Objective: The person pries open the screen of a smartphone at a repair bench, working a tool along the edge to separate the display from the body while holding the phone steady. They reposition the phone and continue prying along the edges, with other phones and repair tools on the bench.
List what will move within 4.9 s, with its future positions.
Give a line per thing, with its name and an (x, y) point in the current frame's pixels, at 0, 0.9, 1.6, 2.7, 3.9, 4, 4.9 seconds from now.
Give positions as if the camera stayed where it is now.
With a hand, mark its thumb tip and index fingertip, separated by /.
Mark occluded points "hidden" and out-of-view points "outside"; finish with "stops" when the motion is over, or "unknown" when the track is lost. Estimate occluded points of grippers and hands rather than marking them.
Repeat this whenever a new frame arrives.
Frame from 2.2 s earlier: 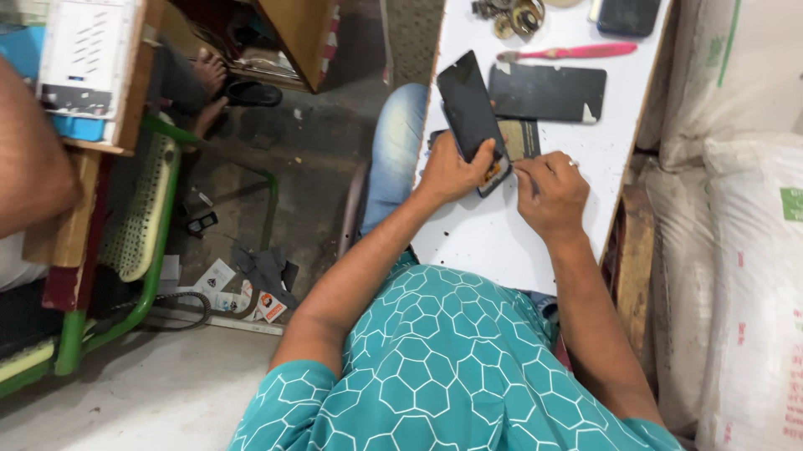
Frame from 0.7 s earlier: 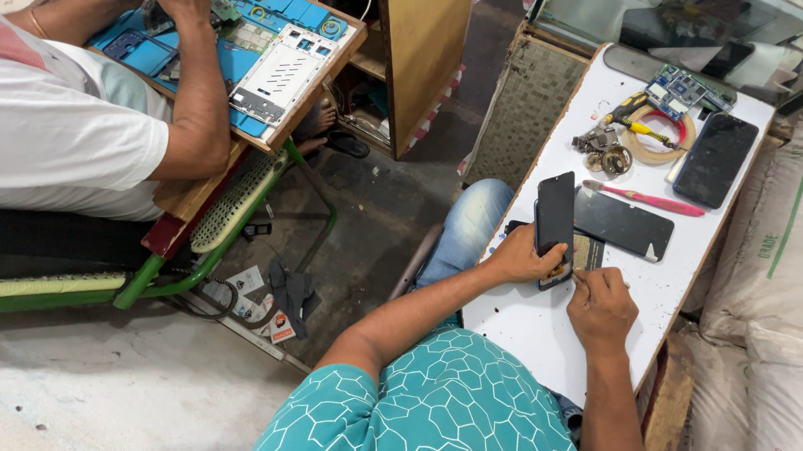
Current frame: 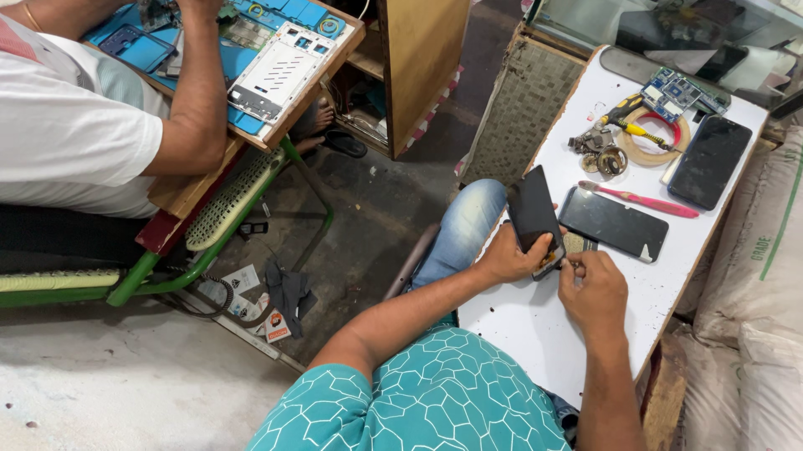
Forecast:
left hand: (549, 237)/(558, 218) (548, 243)/(559, 230) (544, 238)/(550, 213) (548, 240)/(555, 222) (551, 248)/(547, 211) (551, 250)/(548, 216) (553, 255)/(552, 228)
right hand: (566, 263)/(570, 259) (565, 261)/(570, 259) (567, 262)/(571, 255) (586, 255)/(586, 249) stops

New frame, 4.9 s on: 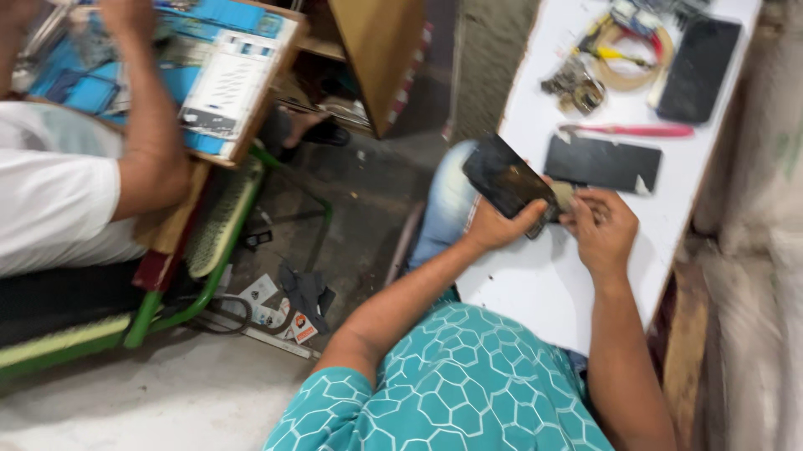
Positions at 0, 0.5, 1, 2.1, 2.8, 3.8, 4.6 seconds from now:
black smartphone with loose screen: (509, 184) (500, 184) (503, 184) (497, 179) (491, 179) (497, 182) (500, 181)
thin metal pry tool: (567, 215) (565, 215) (557, 213) (543, 220) (568, 212) (562, 206) (540, 213)
left hand: (544, 205)/(538, 177) (531, 204)/(531, 181) (533, 202)/(528, 174) (519, 196)/(523, 185) (508, 191)/(508, 157) (520, 196)/(515, 161) (522, 189)/(516, 158)
right hand: (574, 196)/(577, 190) (573, 202)/(572, 197) (566, 207)/(566, 205) (544, 224)/(549, 222) (566, 209)/(574, 208) (564, 207)/(566, 200) (548, 215)/(547, 210)

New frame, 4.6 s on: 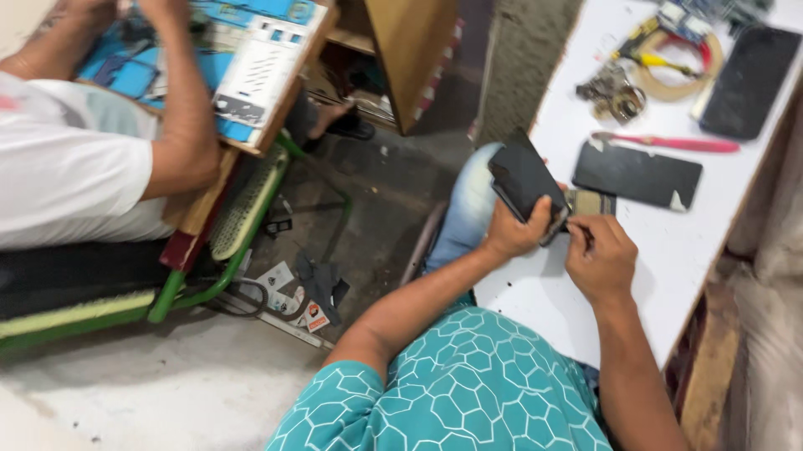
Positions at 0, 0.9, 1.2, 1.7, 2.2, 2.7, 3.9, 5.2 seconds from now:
black smartphone with loose screen: (527, 187) (536, 183) (534, 181) (535, 180) (539, 181) (538, 181) (555, 191) (613, 207)
thin metal pry tool: (567, 222) (574, 226) (562, 231) (576, 227) (584, 227) (577, 231) hidden hidden
left hand: (550, 197)/(546, 164) (552, 196)/(561, 177) (551, 194)/(550, 163) (555, 194)/(551, 158) (557, 194)/(559, 165) (562, 191)/(565, 178) (579, 224)/(557, 163) (593, 246)/(591, 180)
right hand: (575, 225)/(575, 220) (577, 226)/(580, 221) (565, 234)/(564, 230) (580, 228)/(581, 225) (590, 219)/(591, 211) (576, 226)/(578, 219) (619, 204)/(592, 211) (687, 219)/(667, 229)

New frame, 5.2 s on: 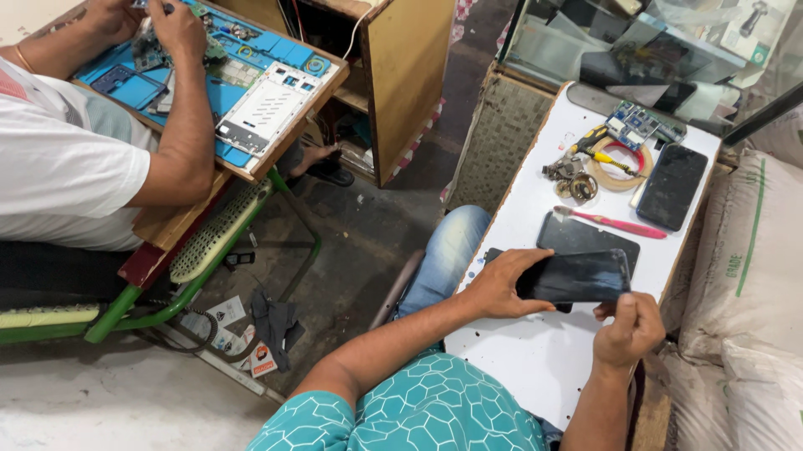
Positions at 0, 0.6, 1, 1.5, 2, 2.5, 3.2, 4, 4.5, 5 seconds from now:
black smartphone with loose screen: (567, 277) (537, 271) (554, 269) (549, 276) (551, 282) (554, 289) (555, 288) (541, 294) stops
left hand: (549, 310)/(551, 251) (546, 309)/(545, 245) (550, 306)/(547, 242) (547, 312)/(542, 253) (547, 319)/(533, 265) (549, 327)/(535, 274) (544, 325)/(543, 273) (527, 325)/(538, 268) (528, 322)/(531, 266) (526, 321)/(531, 264)
right hand: (627, 295)/(610, 302) (562, 282)/(575, 286) (598, 280)/(604, 286) (585, 296)/(597, 296) (590, 308)/(596, 299) (600, 311)/(601, 305) (606, 303)/(604, 297) (592, 294)/(591, 296) stops

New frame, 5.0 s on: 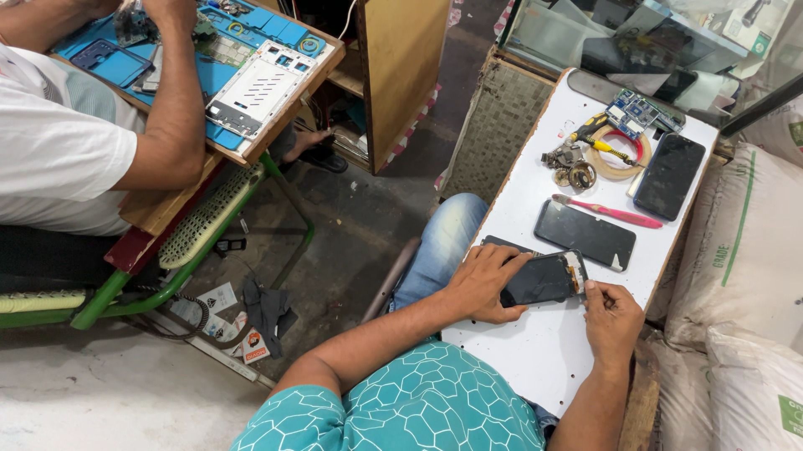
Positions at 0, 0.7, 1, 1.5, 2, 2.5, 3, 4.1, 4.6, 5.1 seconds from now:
thin metal pry tool: (583, 293) (615, 295) (593, 307) (587, 306) (585, 307) (589, 299) (589, 295) (584, 295) (586, 304) (590, 309)
left hand: (520, 310)/(527, 254) (517, 313)/(528, 259) (512, 320)/(524, 264) (515, 322)/(524, 265) (516, 322)/(525, 265) (518, 318)/(536, 269) (516, 317)/(525, 263) (515, 323)/(531, 268) stops
right hand: (588, 281)/(588, 284) (613, 294)/(620, 283) (599, 310)/(602, 304) (592, 309)/(594, 302) (588, 309)/(590, 303) (591, 301)/(596, 296) (591, 298)/(594, 295) (585, 300)/(588, 294) (585, 307)/(588, 302) (589, 317)/(596, 306)

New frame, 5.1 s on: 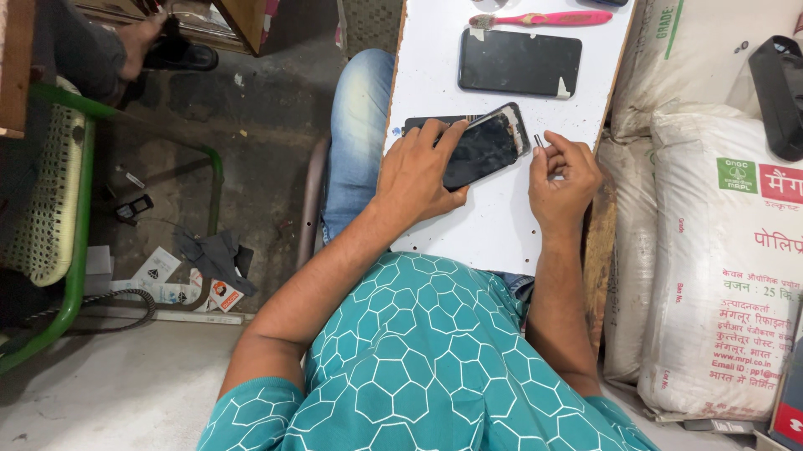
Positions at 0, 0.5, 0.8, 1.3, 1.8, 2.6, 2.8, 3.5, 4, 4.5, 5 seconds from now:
black smartphone with loose screen: (477, 149) (475, 153) (476, 153) (476, 157) (483, 166) stops
thin metal pry tool: (538, 142) (524, 119) (524, 116) (523, 124) (534, 137) (536, 171) (541, 172) (533, 135) (533, 136) (536, 170) (537, 154)
left hand: (462, 191)/(462, 121) (463, 197)/(463, 127) (464, 197)/(462, 128) (465, 198)/(466, 132) (470, 203)/(475, 140) stops
right hand: (539, 151)/(544, 135) (529, 125)/(531, 120) (526, 120)/(529, 117) (528, 128)/(530, 125) (535, 141)/(538, 141) (539, 179)/(543, 178) (544, 176)/(546, 175) (537, 140)/(540, 136) (536, 143)/(540, 140) (540, 174)/(544, 174) (539, 161)/(543, 158)

